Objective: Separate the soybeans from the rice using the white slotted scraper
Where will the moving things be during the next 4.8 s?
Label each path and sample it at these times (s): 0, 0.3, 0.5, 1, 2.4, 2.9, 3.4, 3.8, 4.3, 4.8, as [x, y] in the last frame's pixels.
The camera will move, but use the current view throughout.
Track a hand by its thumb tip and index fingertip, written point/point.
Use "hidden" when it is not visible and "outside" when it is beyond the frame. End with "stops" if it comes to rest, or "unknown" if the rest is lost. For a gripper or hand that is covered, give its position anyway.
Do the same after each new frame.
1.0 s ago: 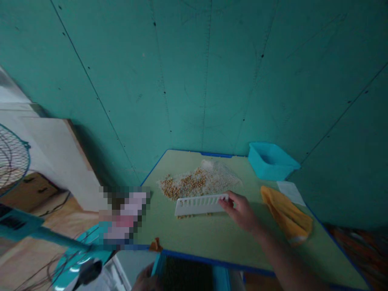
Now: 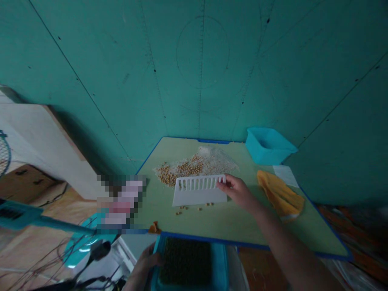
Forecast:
white slotted scraper: [200, 190] [200, 189] [200, 188] [202, 190] [257, 216] [223, 236] [226, 203] [207, 223] [191, 179] [169, 167]
blue tub of green beans: [188, 264] [187, 264] [188, 264] [191, 264] [184, 261] [180, 264] [175, 262] [171, 263] [166, 265] [159, 266]
yellow soybeans: [181, 171] [180, 170] [180, 169] [179, 169] [180, 172] [179, 172] [179, 172] [178, 172] [160, 175] [160, 175]
left hand: [165, 262]/[171, 240] [164, 262]/[168, 240] [165, 261]/[169, 239] [166, 260]/[172, 241] [163, 255]/[166, 243] [159, 259]/[161, 246] [152, 259]/[155, 246] [150, 256]/[153, 243] [144, 262]/[147, 248] [133, 268]/[137, 256]
right hand: [216, 185]/[219, 188] [216, 184]/[217, 186] [216, 184]/[215, 184] [216, 184]/[214, 182] [278, 221]/[276, 226] [248, 234]/[247, 241] [244, 201]/[245, 205] [226, 215]/[227, 219] [207, 179]/[207, 181] [184, 162]/[190, 166]

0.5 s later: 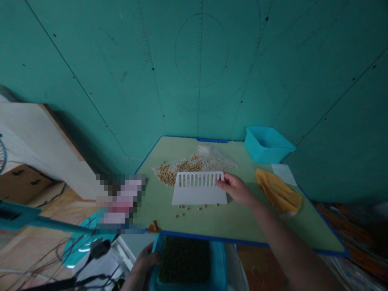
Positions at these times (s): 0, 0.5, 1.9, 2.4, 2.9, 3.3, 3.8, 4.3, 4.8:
white slotted scraper: [199, 188] [201, 189] [256, 215] [222, 235] [225, 202] [206, 222] [190, 178] [168, 167] [174, 173]
blue tub of green beans: [187, 263] [191, 263] [184, 260] [180, 263] [175, 261] [171, 262] [166, 264] [158, 265] [159, 266]
yellow soybeans: [179, 168] [178, 168] [179, 171] [178, 171] [178, 171] [177, 171] [160, 174] [160, 174] [165, 171]
left hand: [164, 260]/[169, 238] [166, 259]/[172, 240] [162, 254]/[166, 242] [158, 258]/[161, 245] [152, 258]/[154, 245] [150, 256]/[152, 242] [143, 261]/[146, 247] [133, 267]/[137, 256] [135, 266]/[140, 255]
right hand: [215, 183]/[214, 183] [215, 183]/[213, 181] [277, 219]/[275, 224] [247, 232]/[246, 239] [243, 200]/[244, 204] [225, 214]/[227, 217] [206, 178]/[206, 180] [184, 161]/[189, 165] [189, 166]/[193, 170]

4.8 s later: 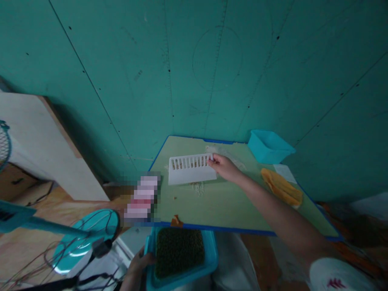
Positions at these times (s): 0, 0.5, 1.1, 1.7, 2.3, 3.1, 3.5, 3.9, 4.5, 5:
white slotted scraper: [192, 169] [196, 186] [211, 204] [214, 170] [202, 172] [178, 194] [196, 176] [200, 181] [206, 196] [218, 222]
blue tub of green beans: [181, 255] [185, 255] [195, 254] [193, 255] [192, 254] [173, 254] [177, 254] [185, 255] [189, 253] [203, 254]
yellow soybeans: [184, 167] [188, 165] [193, 169] [184, 172] [178, 170] [192, 167] [198, 161] [193, 165] [193, 168] [196, 167]
left hand: [159, 257]/[162, 246] [164, 256]/[166, 245] [172, 250]/[172, 244] [170, 254]/[172, 243] [169, 253]/[172, 243] [150, 255]/[151, 240] [154, 253]/[154, 242] [161, 254]/[162, 245] [166, 251]/[167, 242] [180, 250]/[183, 237]
right hand: [207, 162]/[210, 166] [213, 176]/[213, 180] [227, 189]/[229, 194] [230, 166]/[230, 170] [218, 167]/[219, 171] [193, 182]/[199, 187] [213, 173]/[215, 179] [218, 179]/[222, 185] [227, 192]/[229, 199] [247, 224]/[241, 229]

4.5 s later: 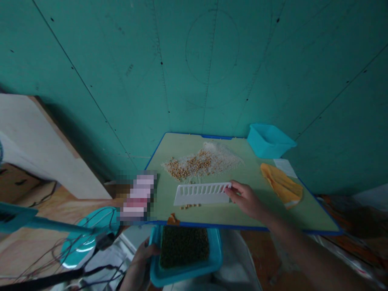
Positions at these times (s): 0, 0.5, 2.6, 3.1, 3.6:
white slotted scraper: [202, 194] [214, 220] [207, 180] [208, 184] [206, 185]
blue tub of green beans: [186, 251] [200, 252] hidden hidden [192, 244]
left hand: [162, 250]/[164, 241] [176, 248]/[179, 235] unknown
right hand: [224, 189]/[226, 196] [243, 222]/[237, 226] [227, 178]/[225, 185] [229, 181]/[227, 188] [228, 183]/[227, 191]

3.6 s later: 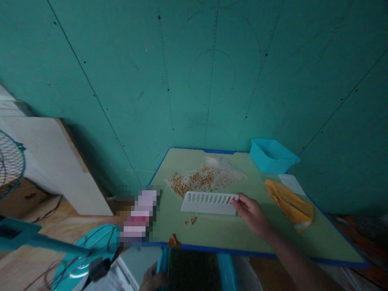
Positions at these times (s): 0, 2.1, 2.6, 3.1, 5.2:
white slotted scraper: [210, 203] [212, 242] [213, 251] [216, 251] [199, 207]
blue tub of green beans: [195, 272] hidden [197, 286] [198, 286] hidden
right hand: [232, 201]/[232, 209] [239, 244]/[231, 237] [244, 258]/[233, 247] [245, 257]/[236, 249] [215, 208]/[216, 203]

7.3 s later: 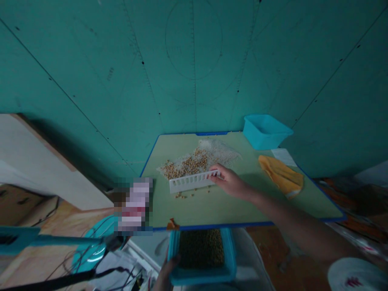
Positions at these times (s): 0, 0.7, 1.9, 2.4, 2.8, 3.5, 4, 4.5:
white slotted scraper: [193, 181] [201, 194] [206, 201] [209, 185] [234, 172] [218, 183] [217, 190] [215, 199]
right hand: [209, 177]/[207, 175] [216, 188]/[216, 187] [220, 189]/[220, 186] [225, 180]/[226, 175] [246, 170]/[248, 164] [229, 177]/[231, 173] [228, 183]/[230, 179] [229, 193]/[228, 188]

